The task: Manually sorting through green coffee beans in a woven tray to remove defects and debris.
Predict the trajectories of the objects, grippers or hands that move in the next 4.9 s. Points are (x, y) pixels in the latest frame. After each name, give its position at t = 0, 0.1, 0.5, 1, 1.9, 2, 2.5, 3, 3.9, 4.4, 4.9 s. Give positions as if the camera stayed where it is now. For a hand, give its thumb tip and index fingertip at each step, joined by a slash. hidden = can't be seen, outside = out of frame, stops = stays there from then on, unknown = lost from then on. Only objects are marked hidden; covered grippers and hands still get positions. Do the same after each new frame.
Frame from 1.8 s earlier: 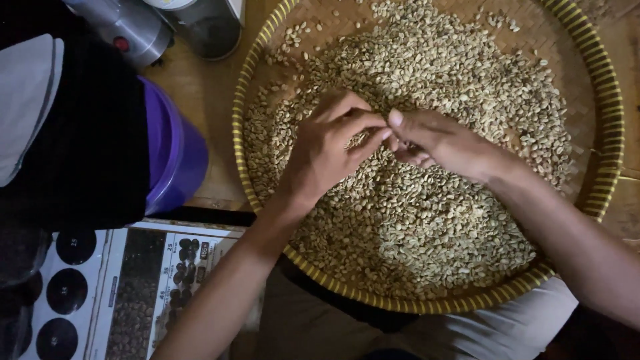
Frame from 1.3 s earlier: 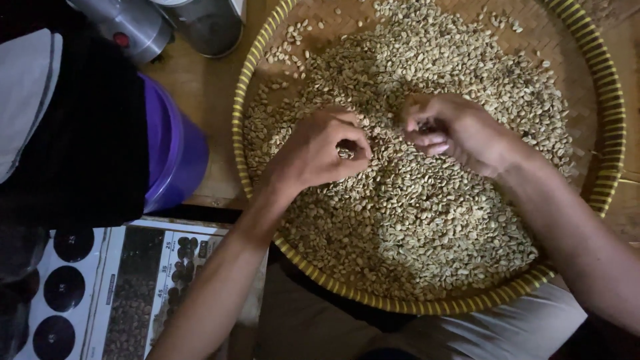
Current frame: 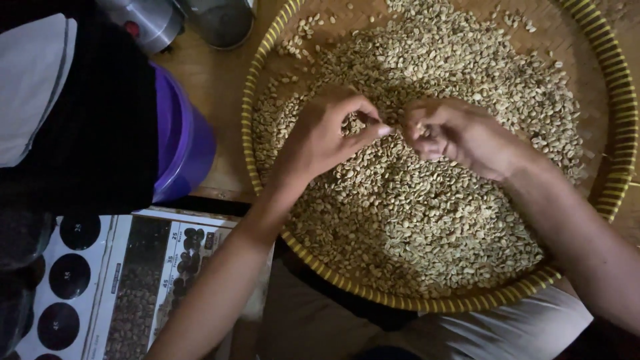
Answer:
small bunch of defective coffee beans: (422, 130) (433, 117) hidden hidden hidden hidden hidden hidden hidden hidden hidden
left hand: (383, 132)/(373, 121) (373, 130)/(366, 126) (370, 153)/(360, 139) (374, 143)/(370, 134) (362, 132)/(362, 126) (360, 130)/(361, 125) (358, 131)/(356, 127) (358, 148)/(360, 135) (370, 142)/(362, 137) (367, 124)/(364, 122) (367, 129)/(371, 125)
right hand: (420, 120)/(409, 137) (431, 104)/(430, 126) (400, 148)/(410, 147) (410, 144)/(396, 138) (417, 141)/(399, 138) (411, 151)/(391, 148) (423, 127)/(407, 126) (423, 129)/(409, 126) (401, 127)/(396, 117) (420, 114)/(414, 116) (421, 118)/(418, 134)

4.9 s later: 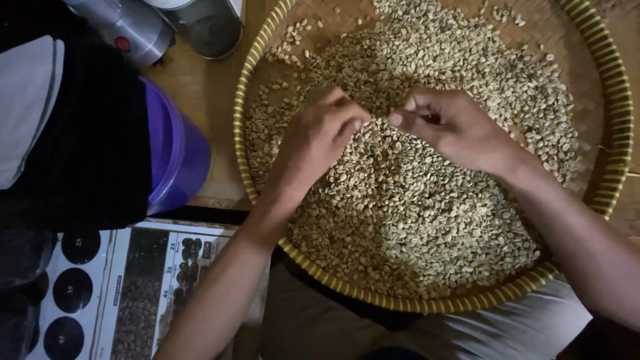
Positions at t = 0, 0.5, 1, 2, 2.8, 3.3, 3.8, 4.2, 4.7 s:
left hand: (357, 129)/(360, 124) (370, 150)/(372, 138) (364, 124)/(364, 108) (366, 155)/(365, 153) (372, 162)/(378, 154) (374, 142)/(373, 138) (375, 131)/(373, 123) (369, 146)/(365, 143) (370, 144)/(365, 141)
right hand: (409, 116)/(407, 132) (407, 150)/(403, 135) (438, 86)/(431, 79) (411, 110)/(406, 107) (406, 130)/(395, 124) (404, 128)/(393, 122) (390, 137)/(392, 129) (409, 113)/(410, 123) (417, 113)/(413, 131)

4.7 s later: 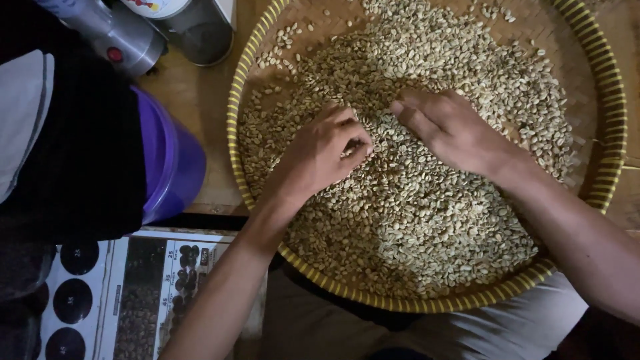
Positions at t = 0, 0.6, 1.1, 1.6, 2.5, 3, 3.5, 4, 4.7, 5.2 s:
left hand: (364, 147)/(360, 144) (374, 133)/(371, 127) (369, 154)/(373, 148) (371, 153)/(372, 149) (373, 132)/(364, 125) (371, 133)/(362, 127) (369, 153)/(372, 145) (366, 153)/(370, 140) (342, 119)/(355, 111) (348, 121)/(349, 115)
right hand: (410, 116)/(407, 133) (386, 127)/(391, 158) (403, 109)/(409, 135) (395, 111)/(383, 128) (396, 119)/(392, 134) (393, 125)/(388, 130) (425, 93)/(418, 108) (403, 117)/(408, 128) (406, 135)/(396, 119) (391, 142)/(381, 136)

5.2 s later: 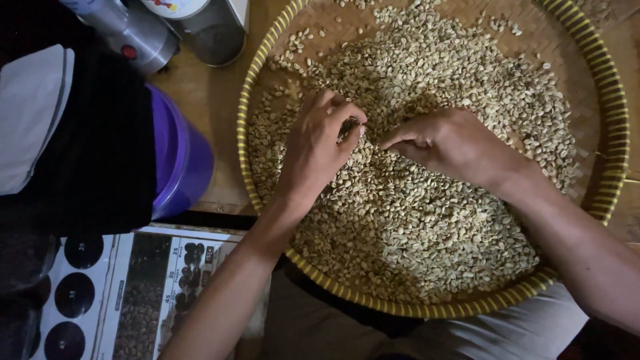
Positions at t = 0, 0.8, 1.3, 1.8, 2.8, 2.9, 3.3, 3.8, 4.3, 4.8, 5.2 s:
left hand: (357, 128)/(359, 123) (364, 130)/(359, 122) (349, 125)/(358, 119) (369, 158)/(366, 153) (378, 137)/(379, 130) (374, 143)/(376, 137) (373, 156)/(376, 153) (377, 140)/(376, 134) (363, 122)/(362, 116) (338, 118)/(345, 96) (348, 121)/(354, 97)
right hand: (400, 150)/(390, 144) (413, 120)/(404, 108) (409, 127)/(401, 125) (404, 148)/(394, 136) (410, 136)/(403, 136) (415, 122)/(409, 129) (434, 100)/(425, 128) (409, 122)/(401, 143) (412, 117)/(408, 133) (419, 145)/(398, 151) (432, 118)/(411, 105)

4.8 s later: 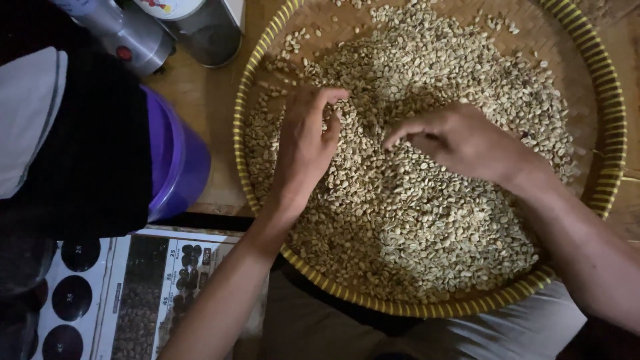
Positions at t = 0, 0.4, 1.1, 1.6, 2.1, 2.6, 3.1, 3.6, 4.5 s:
left hand: (334, 114)/(342, 91) (344, 117)/(351, 91) (362, 138)/(371, 127) (373, 143)/(374, 136) (359, 120)/(355, 110) (366, 131)/(360, 121) (374, 137)/(371, 125) (356, 128)/(365, 120) (345, 124)/(353, 125)
right hand: (417, 140)/(395, 147) (430, 113)/(408, 100) (413, 124)/(399, 117) (404, 134)/(395, 130) (397, 145)/(386, 140) (404, 138)/(391, 129) (397, 137)/(396, 142) (425, 102)/(423, 132) (417, 121)/(404, 112)

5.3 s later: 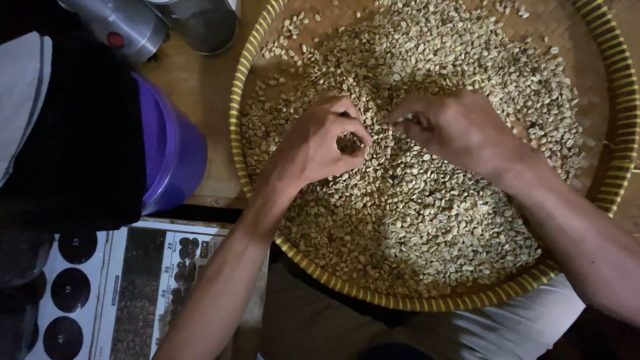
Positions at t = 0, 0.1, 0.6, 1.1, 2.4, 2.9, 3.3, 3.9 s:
left hand: (364, 152)/(360, 145) (363, 155)/(359, 147) (367, 133)/(363, 131) (367, 129)/(356, 122) (330, 96)/(333, 80) (358, 102)/(354, 100) (361, 115)/(360, 107) (377, 134)/(368, 126)
right hand: (404, 132)/(395, 118) (408, 124)/(400, 114) (397, 131)/(391, 125) (392, 148)/(388, 131) (379, 114)/(383, 107) (426, 78)/(432, 65) (410, 115)/(404, 112) (398, 185)/(394, 147)

